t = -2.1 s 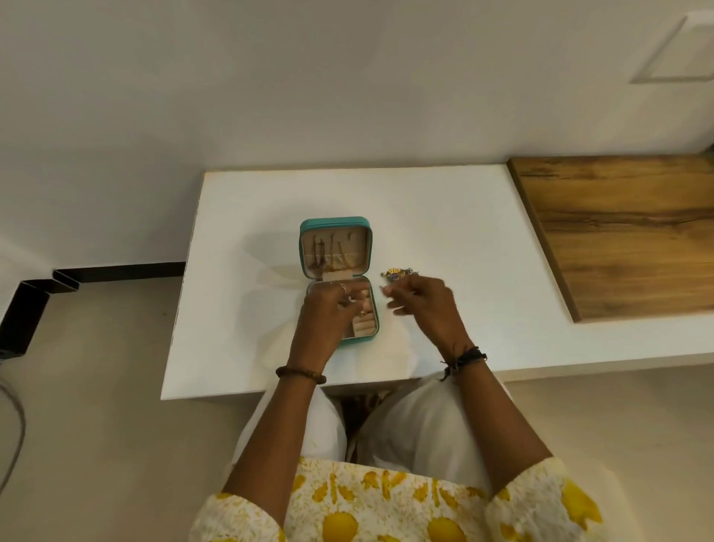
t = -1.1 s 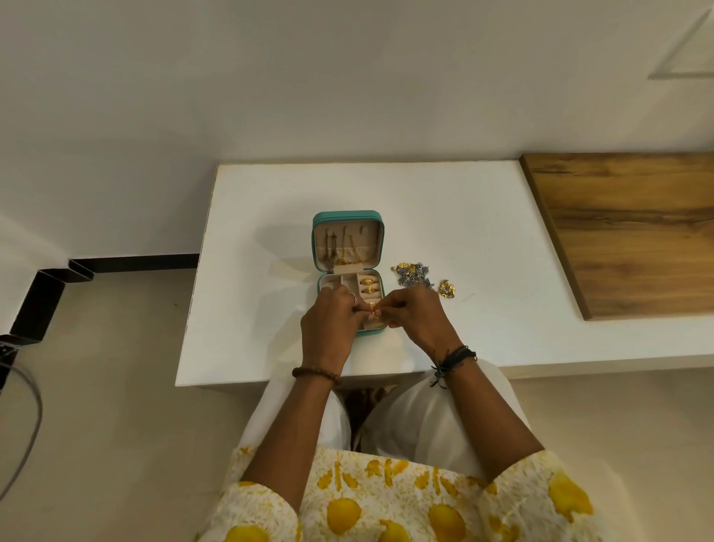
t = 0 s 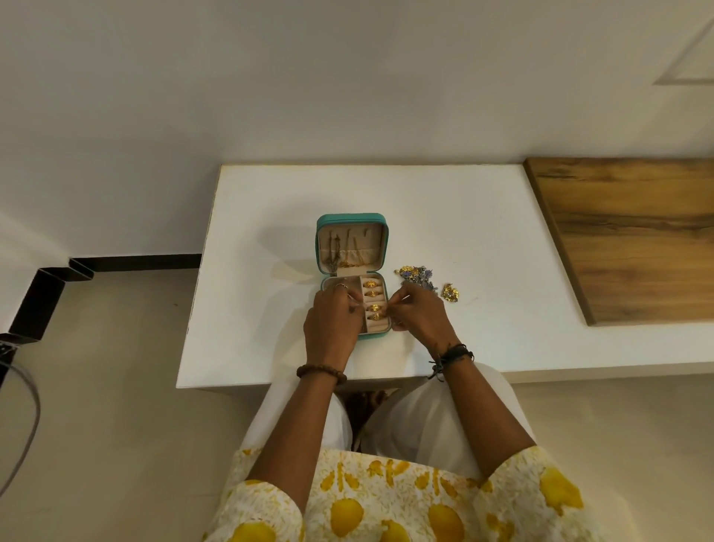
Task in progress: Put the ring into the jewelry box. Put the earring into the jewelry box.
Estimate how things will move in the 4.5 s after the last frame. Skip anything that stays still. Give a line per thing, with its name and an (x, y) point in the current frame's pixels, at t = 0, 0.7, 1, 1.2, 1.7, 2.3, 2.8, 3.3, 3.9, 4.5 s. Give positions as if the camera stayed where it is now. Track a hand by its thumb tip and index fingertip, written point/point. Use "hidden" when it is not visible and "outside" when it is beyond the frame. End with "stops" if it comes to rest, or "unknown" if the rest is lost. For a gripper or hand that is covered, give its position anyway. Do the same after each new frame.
gold earring with dark beads: (450, 293) (450, 293) (450, 293) (450, 293) (450, 293) (450, 293) (452, 292) (454, 250) (460, 252) (449, 265)
gold earring with dark beads: (405, 272) (405, 272) (405, 272) (405, 272) (405, 272) (405, 272) (409, 271) (413, 270) (425, 267) (439, 263)
left hand: (359, 297)/(354, 292) (315, 286)/(320, 275) (320, 310)/(325, 303) (330, 312)/(330, 303) (339, 306)/(336, 298) (424, 310)/(423, 305) (437, 279)/(434, 275) (399, 281)/(410, 277) (424, 255)/(421, 257) (430, 259)/(436, 255)
right hand: (385, 303)/(391, 305) (408, 304)/(399, 303) (391, 325)/(392, 329) (391, 323)/(393, 322) (399, 318)/(400, 317) (467, 295)/(461, 292) (456, 283)/(447, 283) (461, 245)/(454, 244) (463, 246)/(457, 245) (452, 256)/(451, 248)

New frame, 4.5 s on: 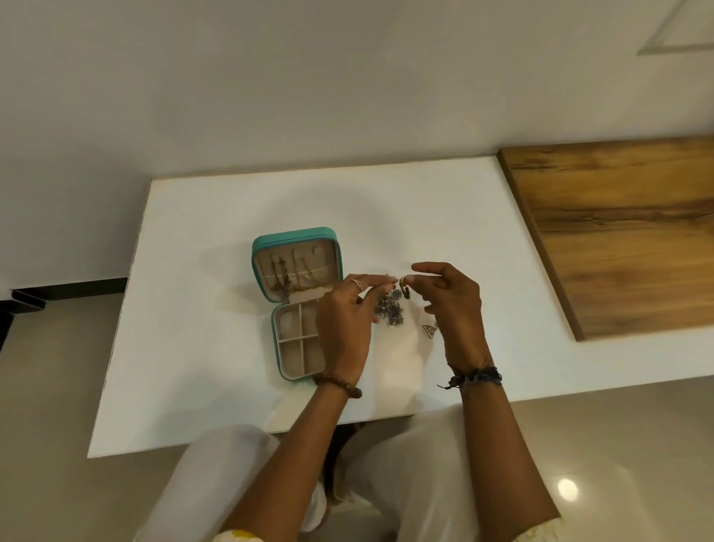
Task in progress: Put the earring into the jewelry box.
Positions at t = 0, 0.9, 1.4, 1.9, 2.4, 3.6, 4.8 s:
gold earring with dark beads: (405, 288) (394, 286) (392, 286) (412, 278) (434, 302) (423, 265) hidden
gold earring with dark beads: (394, 286) (384, 279) (386, 283) (383, 278) (380, 278) (383, 280) (390, 282)
left hand: (385, 281)/(390, 276) (376, 271)/(382, 268) (378, 273)/(386, 270) (374, 272)/(380, 268) (373, 271)/(378, 269) (375, 273)/(380, 272) (383, 270)/(386, 266)
right hand: (411, 275)/(410, 265) (394, 282)/(391, 282) (394, 283)/(392, 265) (424, 269)/(411, 257) (427, 280)/(411, 277) (424, 253)/(433, 245) (406, 273)/(400, 265)

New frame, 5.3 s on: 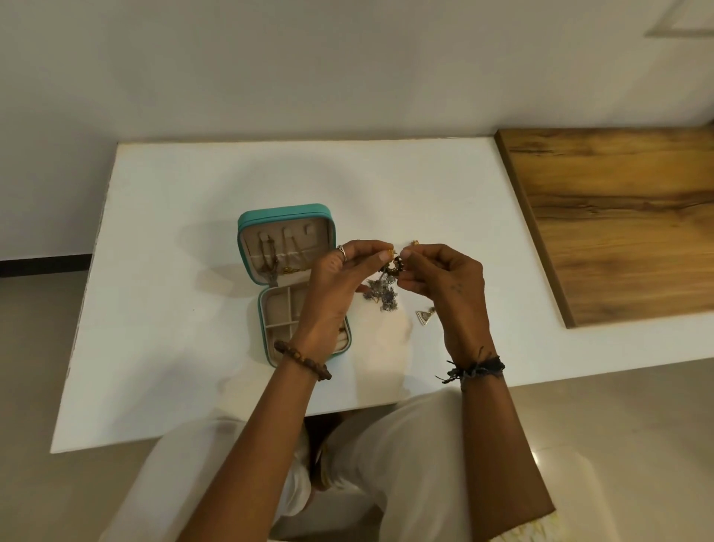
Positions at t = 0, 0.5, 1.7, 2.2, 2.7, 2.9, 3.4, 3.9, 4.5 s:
gold earring with dark beads: hidden (418, 249) (418, 249) (418, 249) (418, 249) (418, 249) (418, 249) (413, 250) (370, 272)
gold earring with dark beads: (394, 264) (388, 263) (410, 251) (421, 247) (409, 249) (406, 251) (391, 246) (390, 249) (331, 263)
left hand: (388, 251)/(392, 244) (382, 254)/(388, 246) (390, 257)/(391, 215) (390, 286)/(396, 275) (398, 247)/(405, 242) (395, 243)/(402, 242) (388, 252)/(401, 243) (388, 256)/(400, 249) (340, 264)/(347, 259)
right hand: (409, 253)/(402, 254) (395, 258)/(388, 255) (422, 244)/(413, 239) (434, 245)/(426, 238) (419, 248)/(408, 244) (416, 250)/(406, 249) (448, 248)/(440, 244) (411, 249)/(414, 237) (384, 258)/(379, 245)

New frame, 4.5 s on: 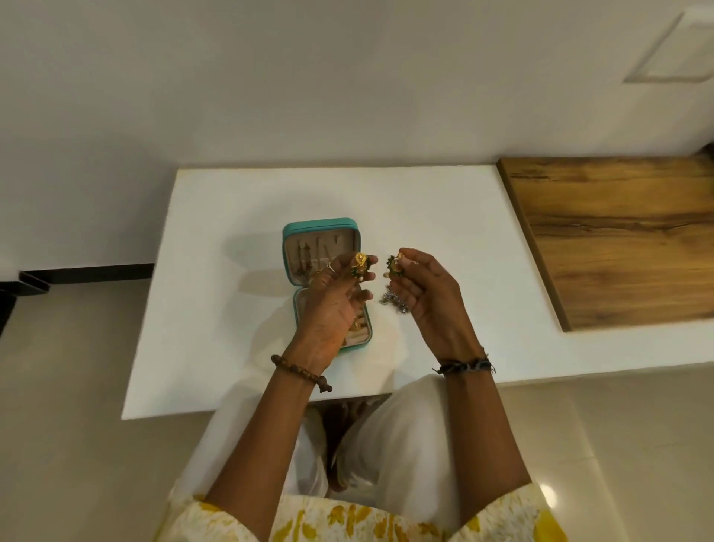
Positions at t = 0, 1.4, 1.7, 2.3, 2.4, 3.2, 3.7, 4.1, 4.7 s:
gold earring with dark beads: (394, 265) (310, 307) (327, 291) (314, 300) (311, 299) (310, 307) stops
gold earring with dark beads: (360, 264) (297, 294) (293, 288) (308, 296) (305, 293) (304, 290) (305, 289) (310, 291) (310, 300)
left hand: (366, 266)/(374, 259) (293, 294)/(294, 284) (286, 285)/(286, 281) (299, 296)/(299, 283) (293, 293)/(295, 283) (291, 292)/(293, 281) (292, 290)/(295, 282) (299, 293)/(302, 282) (299, 298)/(305, 289)
right hand: (402, 262)/(398, 251) (324, 299)/(316, 296) (340, 286)/(336, 282) (319, 290)/(320, 286) (315, 289)/(317, 286) (318, 288)/(315, 286) (313, 296)/(314, 293) (312, 293)/(310, 288) (312, 298)/(315, 299)

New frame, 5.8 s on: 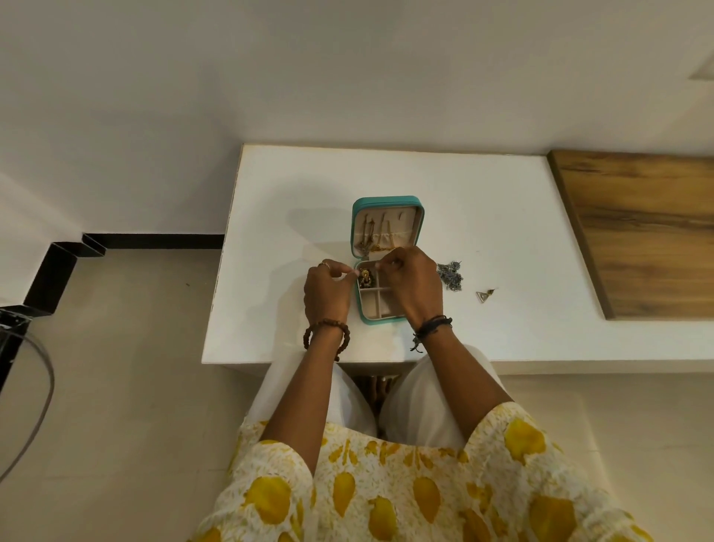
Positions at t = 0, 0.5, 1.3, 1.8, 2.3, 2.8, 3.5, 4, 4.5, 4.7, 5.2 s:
silver dangling earring: hidden hidden (474, 267) (504, 243) (505, 239) (505, 235) (483, 236) (489, 233) stops
silver dangling earring: hidden hidden hidden hidden hidden hidden hidden hidden (449, 279) (449, 279) (458, 268)
left hand: (355, 268)/(350, 271) (391, 271)/(389, 270) (447, 261)/(454, 260) (458, 240)/(462, 230) (468, 238)/(472, 226) (465, 241)/(464, 232) (440, 253)/(450, 246) (442, 256)/(449, 254) (431, 266)/(435, 266) (434, 269)/(437, 268) (446, 255)/(451, 252)
right hand: (382, 261)/(382, 266) (410, 263)/(409, 263) (462, 258)/(462, 265) (482, 236)/(476, 238) (483, 232)/(482, 232) (484, 225)/(482, 225) (479, 227)/(477, 228) (490, 235)/(486, 237) (478, 282)/(469, 278) (455, 280)/(459, 278) (471, 259)/(466, 263)

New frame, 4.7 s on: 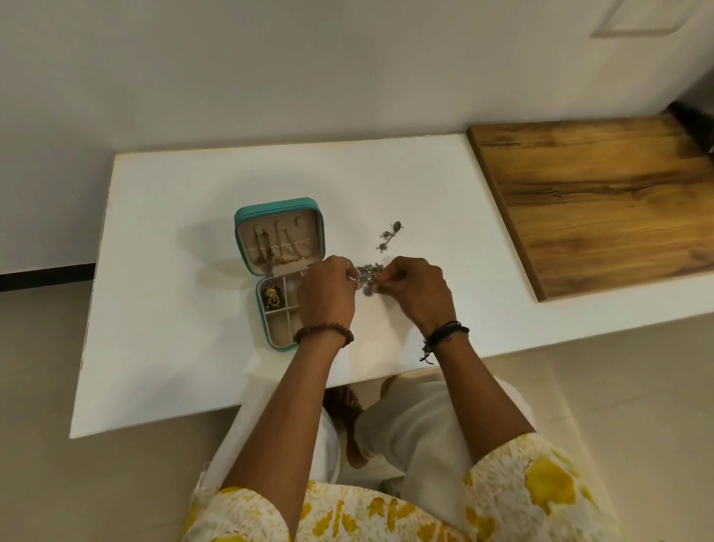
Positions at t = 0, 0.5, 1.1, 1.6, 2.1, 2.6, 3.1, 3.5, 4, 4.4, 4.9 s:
silver dangling earring: (389, 236) (389, 236) (389, 236) (389, 236) (389, 236) (389, 236) (399, 227) (397, 230) (397, 223) (394, 213) (382, 191)
silver dangling earring: (369, 284) (374, 271) (384, 242) (400, 247) (407, 241) (402, 245) (403, 246) (402, 246) (403, 237) (398, 228) (386, 199)
left hand: (351, 275)/(355, 273) (359, 259)/(365, 254) (381, 243)/(385, 244) (397, 266)/(397, 256) (378, 262)/(380, 254) (371, 243)/(376, 241) (391, 221)/(393, 209) (392, 227)/(396, 226) (385, 210)/(391, 210) (390, 205)/(392, 197) (386, 180)/(382, 173)
right hand: (374, 285)/(378, 283) (384, 260)/(380, 265) (391, 230)/(382, 238) (403, 234)/(397, 237) (416, 218)/(411, 220) (414, 220)/(409, 223) (416, 228)/(416, 232) (412, 226)/(413, 232) (413, 210)/(406, 215) (407, 204)/(399, 203) (402, 176)/(393, 171)

